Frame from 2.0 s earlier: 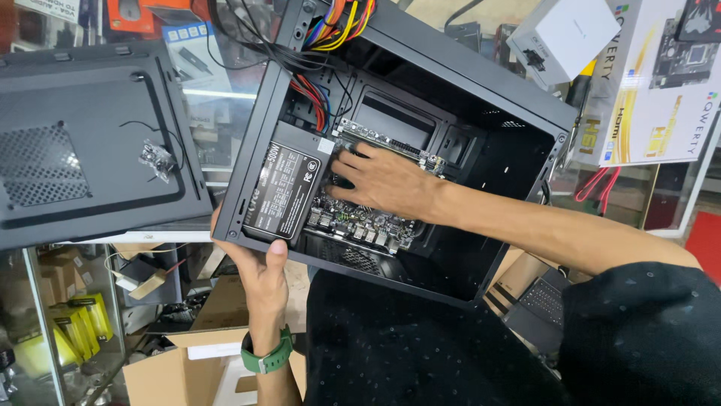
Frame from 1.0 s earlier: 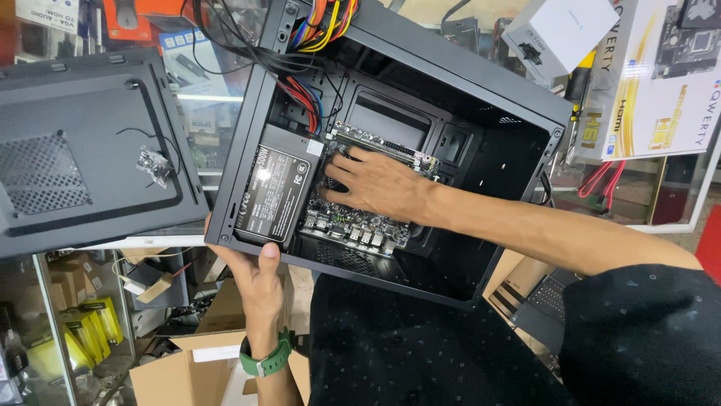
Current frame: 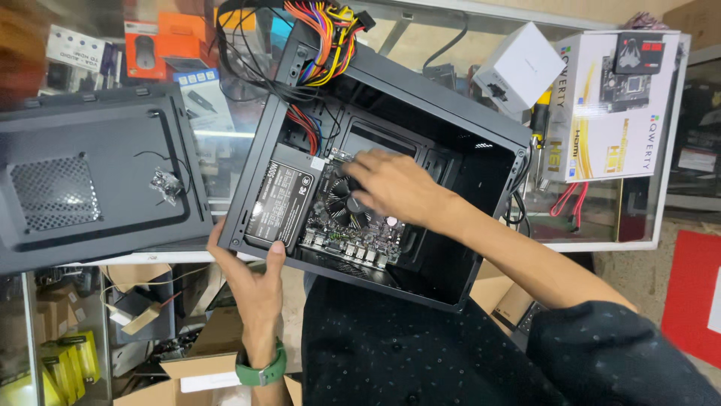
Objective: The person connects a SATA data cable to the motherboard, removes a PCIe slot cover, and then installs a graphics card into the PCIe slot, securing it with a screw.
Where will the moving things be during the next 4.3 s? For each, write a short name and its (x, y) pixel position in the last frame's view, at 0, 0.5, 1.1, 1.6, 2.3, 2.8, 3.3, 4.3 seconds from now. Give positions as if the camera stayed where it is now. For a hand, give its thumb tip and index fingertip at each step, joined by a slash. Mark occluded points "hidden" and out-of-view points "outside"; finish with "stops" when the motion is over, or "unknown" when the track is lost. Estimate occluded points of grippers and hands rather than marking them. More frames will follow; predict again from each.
black open computer case: (377, 180) (384, 177) (385, 184) (378, 204) (378, 205) (380, 209) (379, 208) (377, 202)
motherboard with CPU fan: (358, 214) (357, 211) (355, 212) (366, 228) stops
left hand: (284, 243)/(226, 223) (266, 168)/(226, 152) (267, 168)/(243, 162) (267, 230)/(237, 219) (269, 219)/(240, 191) (270, 217)/(243, 191) (269, 217)/(240, 190) (249, 236)/(241, 220)
right hand: (356, 199)/(346, 172) (344, 209)/(364, 160) (340, 212)/(361, 161) (352, 220)/(350, 169) (351, 227)/(387, 204) (351, 233)/(347, 177) (350, 236)/(348, 179) (481, 217)/(499, 192)

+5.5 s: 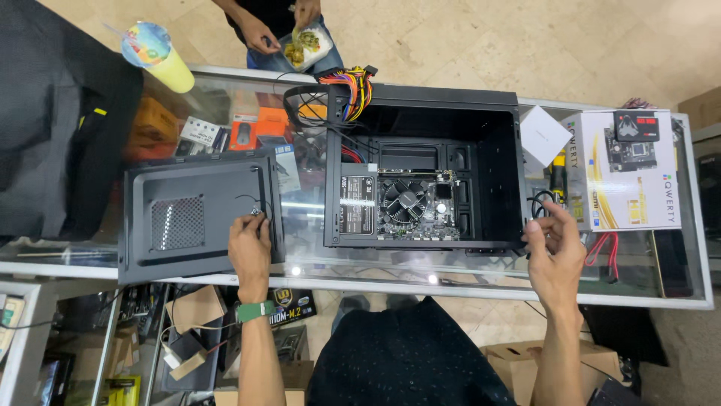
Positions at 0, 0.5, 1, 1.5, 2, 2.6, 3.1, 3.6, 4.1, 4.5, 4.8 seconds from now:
small clear bag of screws: (256, 215) (316, 264) (450, 325) (478, 282) (481, 279) (489, 271) (489, 275) (481, 274) (489, 272) (489, 267) (495, 277)
left hand: (265, 220)/(261, 215) (303, 270)/(304, 263) (446, 315)/(450, 310) (480, 282)/(475, 270) (485, 279)/(483, 272) (489, 272)/(493, 272) (486, 274)/(484, 266) (485, 271)/(477, 272) (488, 273)/(483, 278) (484, 271)/(481, 265) (502, 277)/(493, 265)
right hand: (534, 222)/(545, 204) (449, 301)/(444, 287) (446, 313)/(443, 310) (484, 278)/(478, 275) (481, 270)/(476, 267) (488, 263)/(482, 267) (492, 271)/(487, 268) (489, 269)/(488, 262) (485, 268)/(492, 263) (490, 272)/(495, 257) (494, 271)/(498, 258)

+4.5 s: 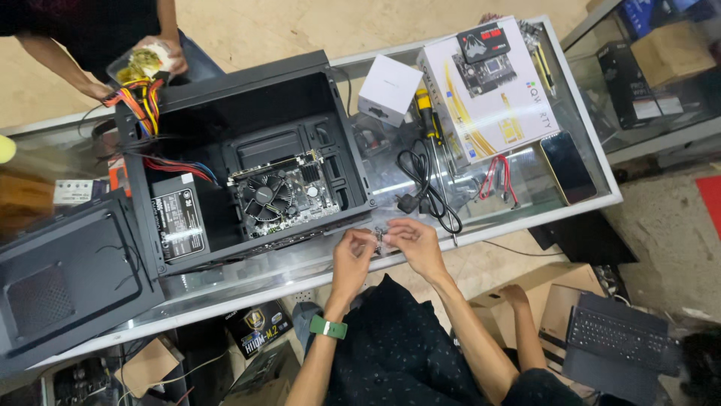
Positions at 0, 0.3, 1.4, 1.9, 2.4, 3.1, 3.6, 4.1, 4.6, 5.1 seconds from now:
small clear bag of screws: (379, 238) (384, 247) (391, 244) (395, 241) (387, 241) (377, 243) (406, 228) (418, 232) (397, 233) (407, 221)
left hand: (374, 244)/(370, 239) (387, 245)/(381, 235) (397, 250)/(393, 236) (389, 240)/(389, 240) (385, 235)/(383, 235) (375, 240)/(377, 241) (399, 231)/(405, 221) (418, 235)/(413, 222) (397, 230)/(393, 232) (405, 224)/(397, 208)
right hand: (383, 242)/(387, 225) (387, 240)/(388, 226) (396, 240)/(392, 240) (395, 237)/(391, 236) (389, 230)/(386, 230) (392, 215)/(398, 195) (408, 220)/(406, 207) (410, 220)/(406, 217) (400, 223)/(400, 217) (413, 223)/(408, 219)

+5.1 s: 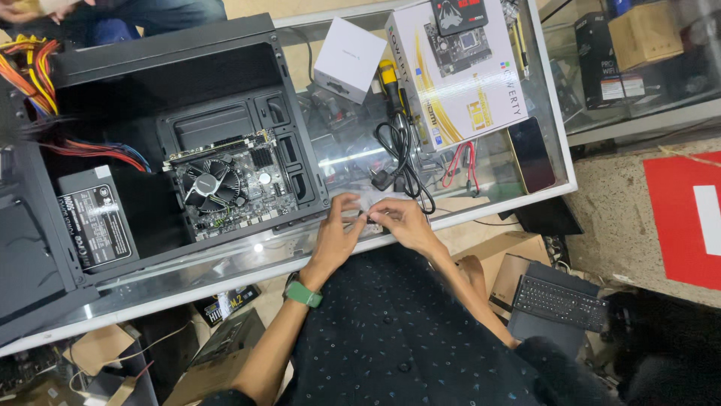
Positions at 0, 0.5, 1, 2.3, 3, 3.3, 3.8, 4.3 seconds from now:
left hand: (364, 217)/(356, 198) (366, 223)/(361, 223) (364, 221)/(357, 227) (360, 219)/(353, 230) (366, 215)/(364, 212) (366, 214)/(367, 212) (360, 214)/(360, 212) (361, 215)/(357, 220)

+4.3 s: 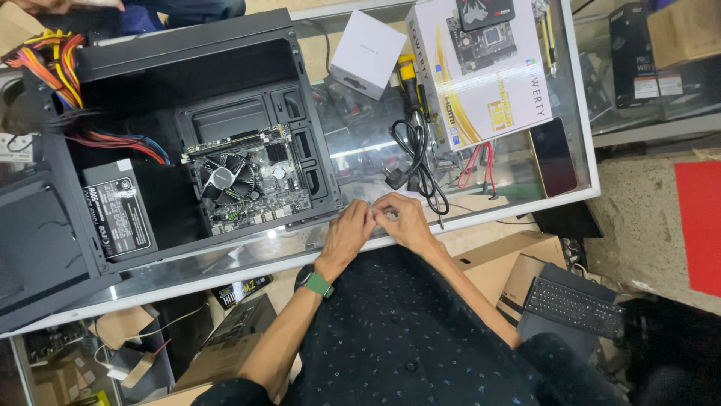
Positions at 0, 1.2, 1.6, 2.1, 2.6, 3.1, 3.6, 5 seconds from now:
left hand: (373, 212)/(368, 217) (369, 215)/(368, 217) (367, 212)/(367, 214) (371, 214)/(366, 219) (368, 208)/(367, 212) (371, 211)/(367, 213) (366, 204)/(366, 210) (372, 207)/(366, 200)
right hand: (374, 212)/(372, 210) (370, 212)/(370, 212) (372, 209)/(369, 208) (374, 211)/(369, 210) (376, 204)/(377, 203) (368, 213)/(373, 194) (378, 201)/(378, 191) (381, 213)/(388, 197)

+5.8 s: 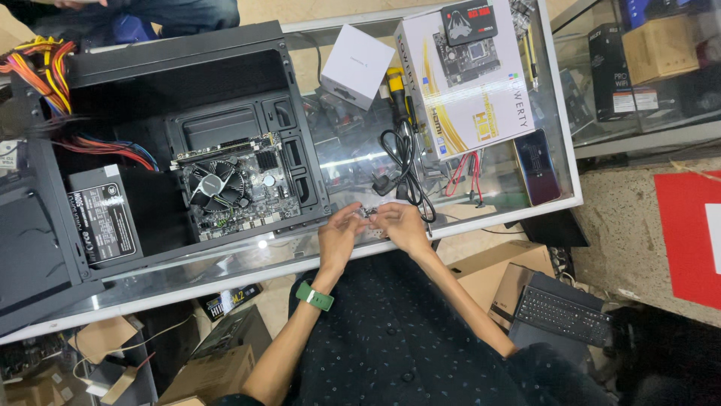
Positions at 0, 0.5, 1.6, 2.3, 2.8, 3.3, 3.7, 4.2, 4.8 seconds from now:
right hand: (373, 221)/(374, 212) (375, 211)/(372, 208) (369, 203)/(367, 202) (367, 204)/(364, 203) (369, 196)/(367, 195) (372, 198)/(370, 193) (376, 206)/(374, 201) (385, 211)/(383, 205) (383, 213)/(380, 209)

